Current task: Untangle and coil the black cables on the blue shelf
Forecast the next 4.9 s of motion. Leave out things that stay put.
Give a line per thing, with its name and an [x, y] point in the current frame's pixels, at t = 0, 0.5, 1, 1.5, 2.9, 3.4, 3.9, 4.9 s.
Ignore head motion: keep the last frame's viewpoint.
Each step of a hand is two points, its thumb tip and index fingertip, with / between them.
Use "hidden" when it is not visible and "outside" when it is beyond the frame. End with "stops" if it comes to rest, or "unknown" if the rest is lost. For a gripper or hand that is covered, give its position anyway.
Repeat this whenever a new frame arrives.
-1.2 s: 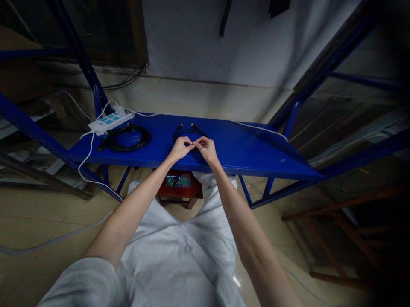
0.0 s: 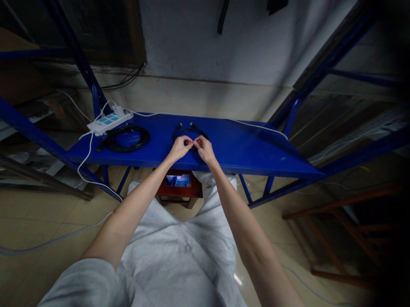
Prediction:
small coiled black cable: [190, 137] [190, 138] [190, 138] [191, 138] [191, 138] [191, 138] [187, 140] [170, 130]
left hand: [193, 144]/[194, 144] [192, 143]/[193, 143] [191, 144]/[192, 144] [191, 145]/[192, 146] [194, 145]/[194, 146] [193, 144]/[196, 145] [187, 152]/[184, 150] [167, 138]/[169, 139]
right hand: [193, 141]/[195, 143] [193, 144]/[194, 146] [196, 145]/[195, 146] [197, 147]/[196, 146] [197, 141]/[196, 142] [207, 141]/[203, 141] [215, 138]/[216, 135] [221, 142]/[225, 144]

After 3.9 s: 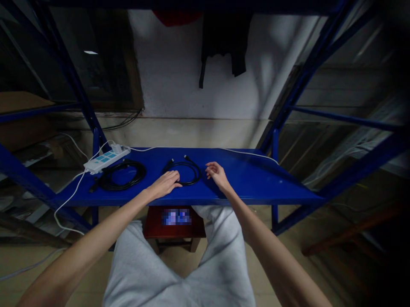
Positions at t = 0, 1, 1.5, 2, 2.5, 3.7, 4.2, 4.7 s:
small coiled black cable: [181, 172] [164, 163] [162, 162] [163, 162] [167, 170] [131, 172] stops
left hand: [182, 185]/[178, 184] [161, 172]/[163, 172] [159, 177]/[166, 170] [164, 175]/[165, 171] [170, 182]/[169, 181] [164, 178]/[168, 162] [173, 176]/[173, 168] [171, 176]/[171, 170]
right hand: [208, 169]/[208, 166] [214, 172]/[218, 174] [214, 174]/[219, 174] [211, 169]/[212, 170] [209, 170]/[210, 172] [206, 174]/[203, 168] stops

